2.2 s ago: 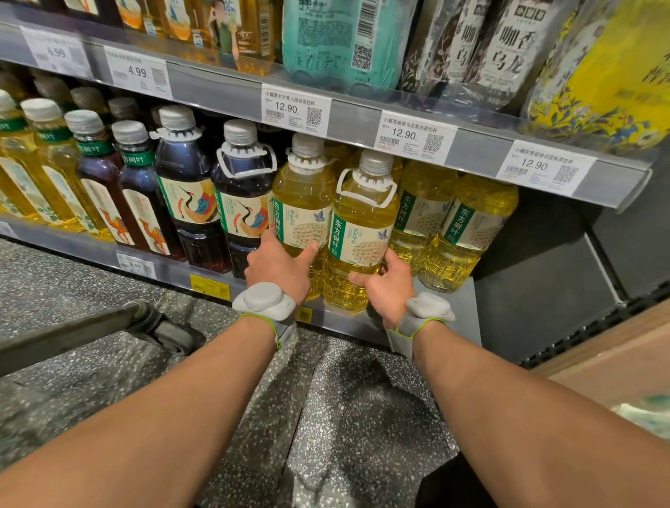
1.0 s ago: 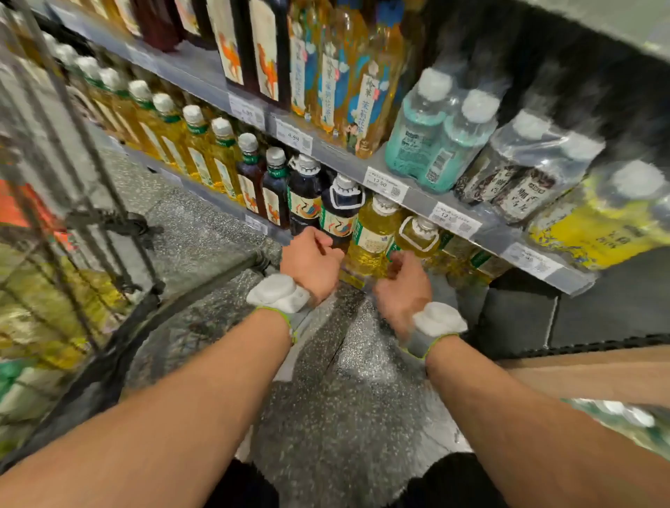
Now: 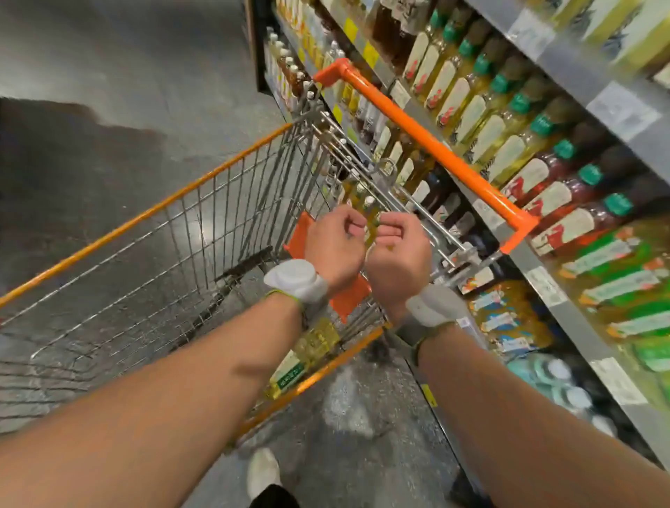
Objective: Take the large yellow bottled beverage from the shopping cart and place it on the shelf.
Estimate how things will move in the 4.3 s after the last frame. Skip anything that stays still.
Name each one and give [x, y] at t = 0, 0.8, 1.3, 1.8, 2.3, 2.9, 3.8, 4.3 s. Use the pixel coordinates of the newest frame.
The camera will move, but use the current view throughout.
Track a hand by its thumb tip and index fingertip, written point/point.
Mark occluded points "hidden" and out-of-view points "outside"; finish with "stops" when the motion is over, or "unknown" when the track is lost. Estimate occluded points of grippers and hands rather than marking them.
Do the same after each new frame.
large yellow tea bottle with green and cream label: [285, 324] [285, 324] [276, 330] [283, 320] [246, 320] [235, 331] [212, 320] [241, 288]
left hand: [354, 232]/[365, 226] [212, 305]/[212, 300] [208, 324]/[205, 311] [206, 328]/[208, 321] [199, 338]/[198, 338] [185, 355]/[185, 354] [211, 326]/[175, 333] [226, 308]/[208, 280]
right hand: [384, 240]/[379, 219] [256, 302]/[250, 288] [269, 336]/[256, 312] [263, 335]/[250, 316] [230, 338]/[246, 313] [220, 358]/[223, 341] [198, 343]/[210, 314] [205, 325]/[236, 302]

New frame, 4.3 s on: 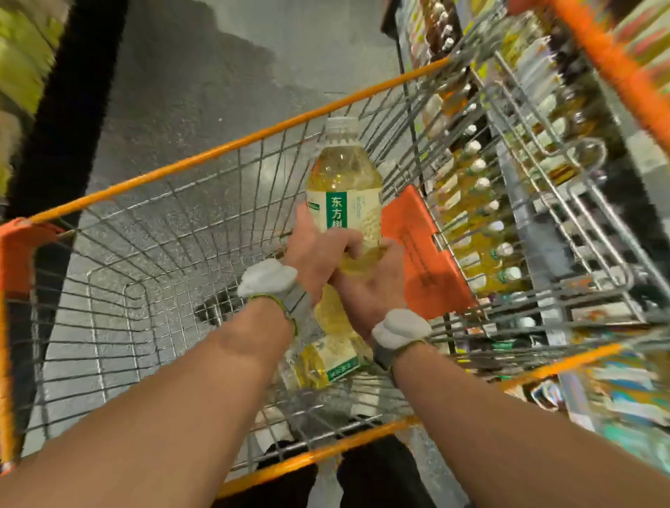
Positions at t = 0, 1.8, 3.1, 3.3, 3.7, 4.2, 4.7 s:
large yellow tea bottle with green and cream label: [345, 236] outside outside outside outside outside outside
left hand: [356, 254]/[336, 214] outside outside outside outside outside [521, 506]/[546, 498]
right hand: [320, 265]/[358, 250] outside outside outside outside outside outside

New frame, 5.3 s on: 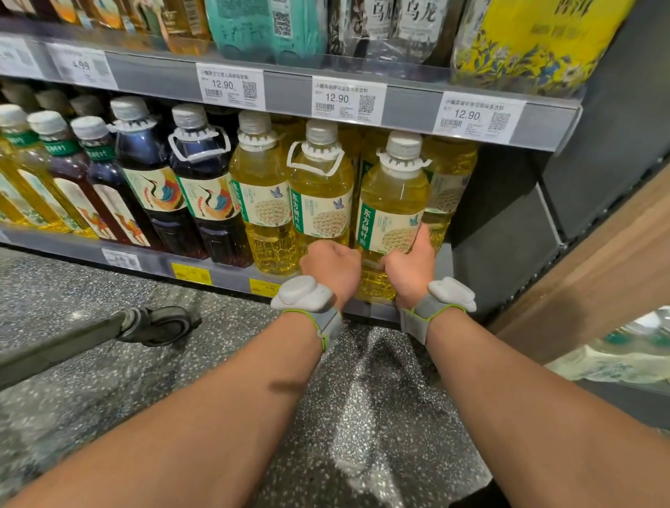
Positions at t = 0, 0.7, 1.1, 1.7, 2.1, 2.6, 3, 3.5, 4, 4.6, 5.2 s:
left hand: [347, 252]/[357, 265] [326, 232]/[293, 217] [331, 232]/[293, 219] [330, 231]/[295, 223] [331, 233]/[295, 227] [315, 255]/[309, 249] [208, 117]/[217, 93] unknown
right hand: [381, 262]/[400, 222] [370, 262]/[394, 224] [360, 257]/[390, 227] [362, 262]/[388, 228] [363, 260]/[390, 230] [363, 276]/[376, 281] [316, 166]/[335, 142] unknown

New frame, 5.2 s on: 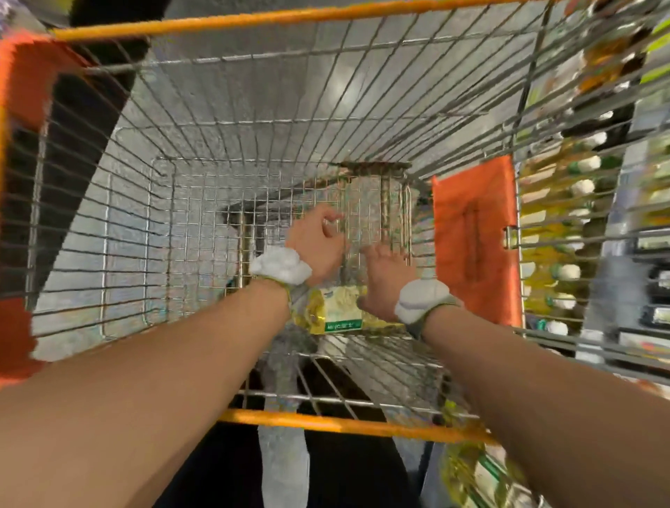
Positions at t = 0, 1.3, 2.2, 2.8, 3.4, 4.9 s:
large yellow tea bottle with green and cream label: [351, 311] [349, 270] [332, 185] [448, 308] outside outside
left hand: [336, 233]/[340, 214] [317, 242]/[320, 241] [320, 208]/[332, 168] [367, 402]/[481, 409] outside outside
right hand: [359, 294]/[364, 246] [345, 287]/[363, 262] [281, 210]/[322, 181] [429, 387]/[430, 296] outside outside

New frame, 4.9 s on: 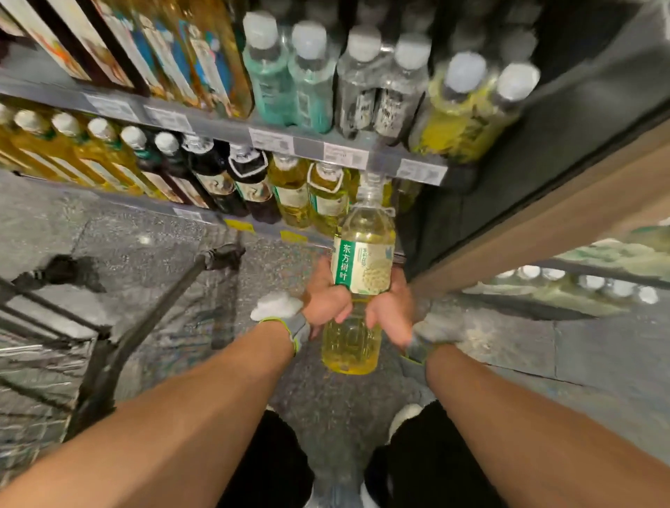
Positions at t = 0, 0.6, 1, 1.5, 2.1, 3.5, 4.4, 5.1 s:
large yellow tea bottle with green and cream label: [359, 283] [347, 276] [348, 276] [380, 263] [403, 242] [410, 224] [405, 216] [404, 215]
left hand: [346, 316]/[347, 275] [332, 295]/[340, 268] [332, 296]/[343, 261] [366, 281]/[374, 243] [395, 258]/[396, 225] [387, 242]/[393, 205] [380, 221]/[363, 218] [376, 217]/[348, 204]
right hand: [363, 316]/[372, 281] [352, 299]/[358, 271] [350, 286]/[359, 268] [377, 272]/[392, 253] [402, 257]/[417, 236] [398, 239]/[420, 222] [396, 240]/[418, 218] [396, 237]/[419, 213]

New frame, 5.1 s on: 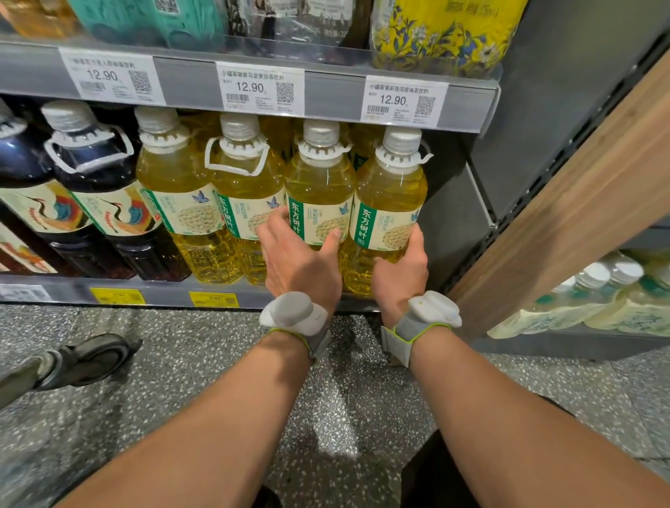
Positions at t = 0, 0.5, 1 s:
left hand: [339, 225]/[289, 210] [331, 222]/[290, 209] [319, 228]/[290, 231]
right hand: [378, 260]/[404, 217] [377, 258]/[402, 222] [379, 260]/[404, 243]

